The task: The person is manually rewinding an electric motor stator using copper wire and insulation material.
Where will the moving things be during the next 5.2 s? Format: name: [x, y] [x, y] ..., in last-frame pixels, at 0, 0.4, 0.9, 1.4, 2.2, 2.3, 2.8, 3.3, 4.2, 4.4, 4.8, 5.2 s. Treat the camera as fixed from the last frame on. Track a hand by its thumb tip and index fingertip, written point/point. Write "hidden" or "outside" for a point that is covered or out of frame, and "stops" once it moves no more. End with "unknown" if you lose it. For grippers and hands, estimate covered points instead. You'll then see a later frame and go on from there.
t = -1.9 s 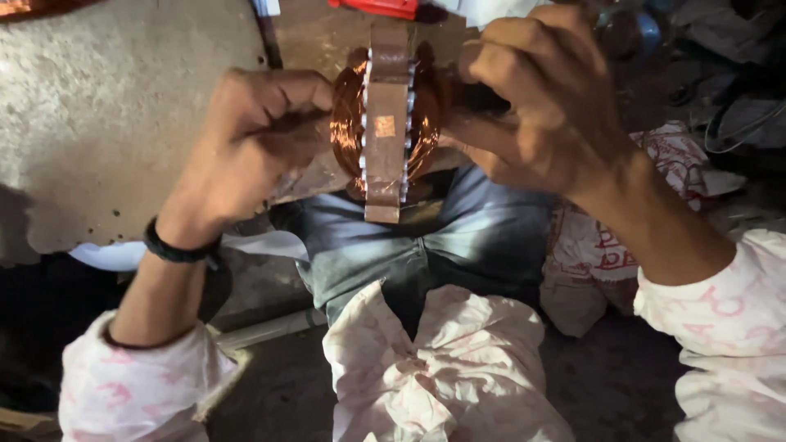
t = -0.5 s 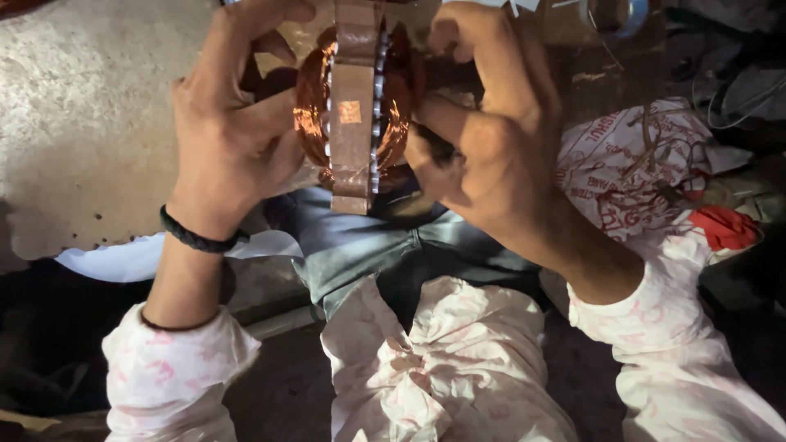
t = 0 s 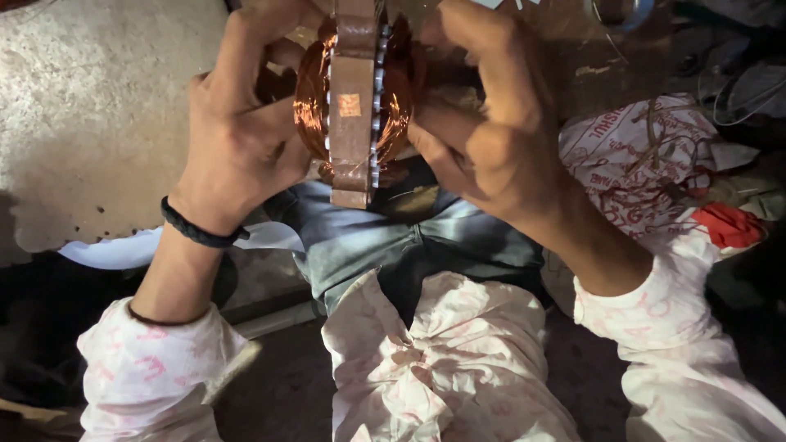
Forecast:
copper-wound motor stator: [352, 104] [355, 105] [360, 113] [356, 128] [359, 122] [372, 124] [343, 114] [354, 130] [360, 112] [369, 114] [360, 119] [363, 123]
left hand: [304, 113]/[327, 98] [307, 117]/[323, 102] [294, 132]/[298, 114] [308, 142]/[329, 79] [361, 129]/[352, 78] [343, 122]/[342, 90] [290, 127]/[297, 101] [319, 146]/[330, 94] [322, 196]/[292, 159] [312, 185]/[292, 161] [305, 146]/[298, 138] [325, 119]/[345, 115]
right hand: [401, 117]/[407, 97] [398, 121]/[436, 121] [410, 128]/[435, 123] [408, 154]/[424, 147] [424, 135]/[429, 124] [423, 134]/[436, 132] [416, 131]/[428, 122] [416, 155]/[418, 143] unknown

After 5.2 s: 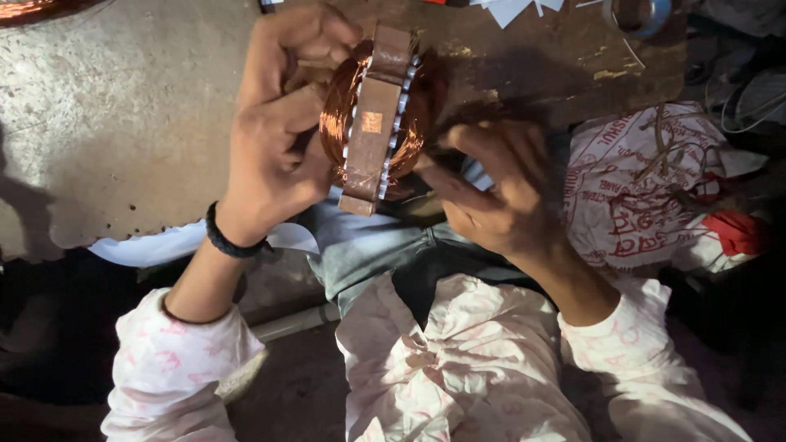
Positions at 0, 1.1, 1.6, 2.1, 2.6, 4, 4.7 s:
copper-wound motor stator: [375, 120] [377, 118] [351, 112] [373, 121] [369, 119] [370, 116] [380, 123]
left hand: [338, 116]/[357, 112] [383, 131]/[388, 106] [373, 122]/[389, 100] [387, 138]/[390, 120] [380, 153]/[397, 137] [392, 131]/[399, 115] [404, 119]/[391, 89]
right hand: [442, 169]/[419, 165] [444, 181]/[433, 153] [438, 158]/[410, 131] [431, 166]/[423, 156] [445, 153]/[424, 144] [433, 156]/[426, 137] [447, 146]/[431, 132]

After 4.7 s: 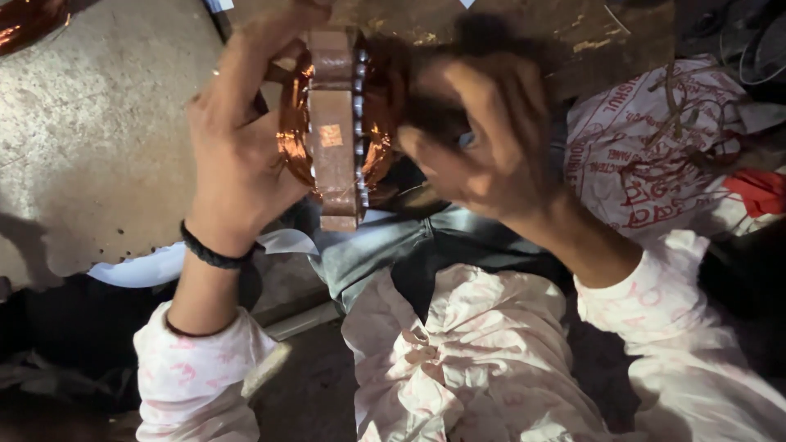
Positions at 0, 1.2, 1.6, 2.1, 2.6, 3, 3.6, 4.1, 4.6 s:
copper-wound motor stator: [335, 128] [325, 133] [326, 126] [328, 129] [339, 129] [327, 126] [319, 112] [331, 105] [324, 105]
left hand: [359, 122]/[339, 92] [331, 141]/[305, 105] [279, 169]/[269, 142] [282, 145]/[282, 122] [295, 143]/[290, 130] [282, 158]/[284, 134] [302, 194]/[270, 139] [265, 139]/[244, 145] [277, 144]/[268, 123]
right hand: [415, 141]/[393, 131] [408, 123]/[422, 124] [402, 127]/[401, 114] [403, 117]/[413, 116] [412, 113]/[401, 101] [422, 107]/[421, 106] [404, 11]/[429, 30] [461, 164]/[459, 142] [416, 135]/[419, 143]

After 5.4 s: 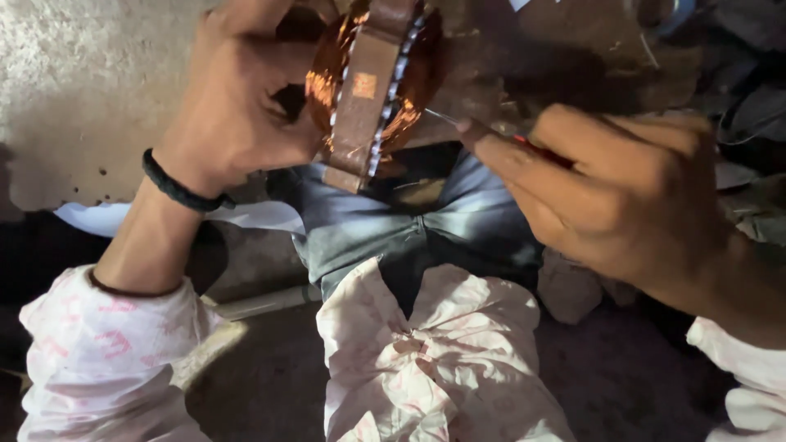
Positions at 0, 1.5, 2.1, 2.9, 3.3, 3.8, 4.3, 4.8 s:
copper-wound motor stator: [370, 86] [366, 89] [348, 81] [385, 86] [385, 92] [391, 96] [389, 90] [386, 90]
red-handled screwdriver: [518, 141] hidden [514, 142] [533, 139] [527, 137] [541, 134] [543, 122] [511, 2]
left hand: [320, 102]/[335, 78] [318, 129]/[312, 96] [312, 131]/[311, 90] [319, 119]/[310, 100] [322, 119]/[309, 109] [329, 133]/[313, 105] [328, 126]/[322, 105] [324, 120]/[312, 104]
right hand: [501, 156]/[482, 150] [494, 147]/[491, 153] [514, 154]/[471, 150] [536, 140]/[479, 130] [531, 139]/[462, 123] [524, 136]/[501, 142] [534, 140]/[528, 143] [481, 93]/[493, 100]

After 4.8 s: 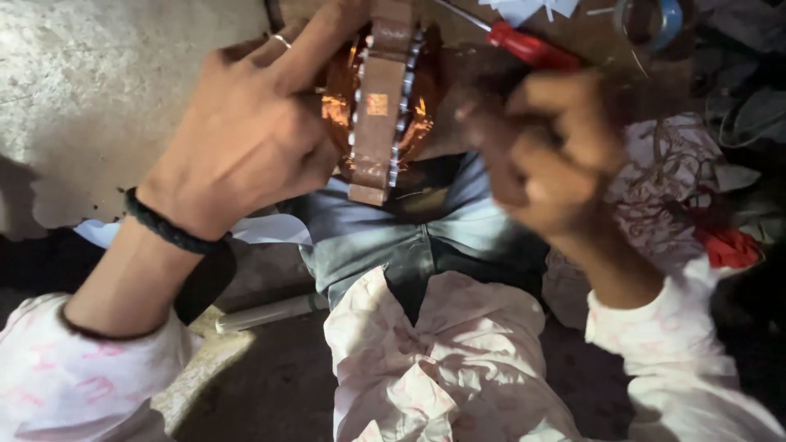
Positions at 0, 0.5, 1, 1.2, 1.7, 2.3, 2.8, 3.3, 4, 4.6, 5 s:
copper-wound motor stator: [381, 102] [387, 115] [389, 100] [390, 87] [381, 104] [388, 102] [384, 105] [383, 108] [390, 123] [381, 127] [394, 128]
left hand: [321, 133]/[310, 117] [328, 130]/[347, 90] [328, 140]/[337, 115] [319, 155]/[323, 134] [321, 153]/[304, 152] [334, 137]/[325, 123] [332, 134]/[353, 91] [344, 137]/[336, 117] [347, 130]/[363, 93] [351, 117]/[364, 90] [349, 117]/[355, 103]
right hand: [474, 103]/[485, 110] [427, 138]/[449, 139] [453, 127]/[471, 145] [448, 134]/[460, 133] [465, 164]/[465, 134] [449, 156]/[444, 137] [447, 143]/[451, 135] [430, 139]/[431, 109] [433, 154]/[445, 138] [429, 146]/[438, 130] [447, 146]/[450, 132]

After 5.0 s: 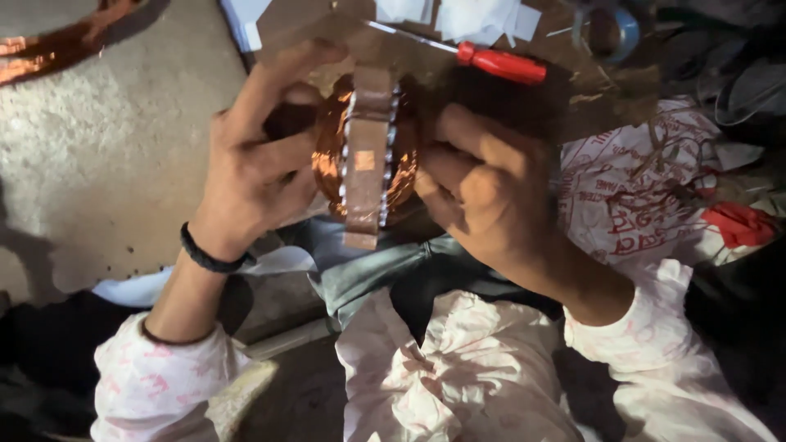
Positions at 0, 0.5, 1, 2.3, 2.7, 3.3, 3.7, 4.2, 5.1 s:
copper-wound motor stator: [367, 157] [374, 159] [371, 164] [375, 142] [376, 146] [362, 145] [363, 148] [371, 150] [375, 153]
red-handled screwdriver: [470, 55] [470, 55] [470, 55] [481, 192] [469, 200] [452, 187] [469, 186] [493, 183] [489, 187]
left hand: [327, 150]/[329, 139] [325, 169]/[336, 141] [318, 191]/[314, 176] [339, 151]/[335, 120] [331, 145]/[336, 137] [325, 177]/[323, 151] [314, 180]/[309, 170] [336, 154]/[332, 136] [338, 174]/[341, 150]
right hand: [418, 169]/[418, 156] [434, 165]/[436, 149] [492, 110]/[488, 80] [455, 193]/[415, 180] [461, 206]/[434, 190] [477, 214]/[458, 194] [453, 197]/[468, 195] [489, 189]/[459, 174] [498, 182]/[445, 170]

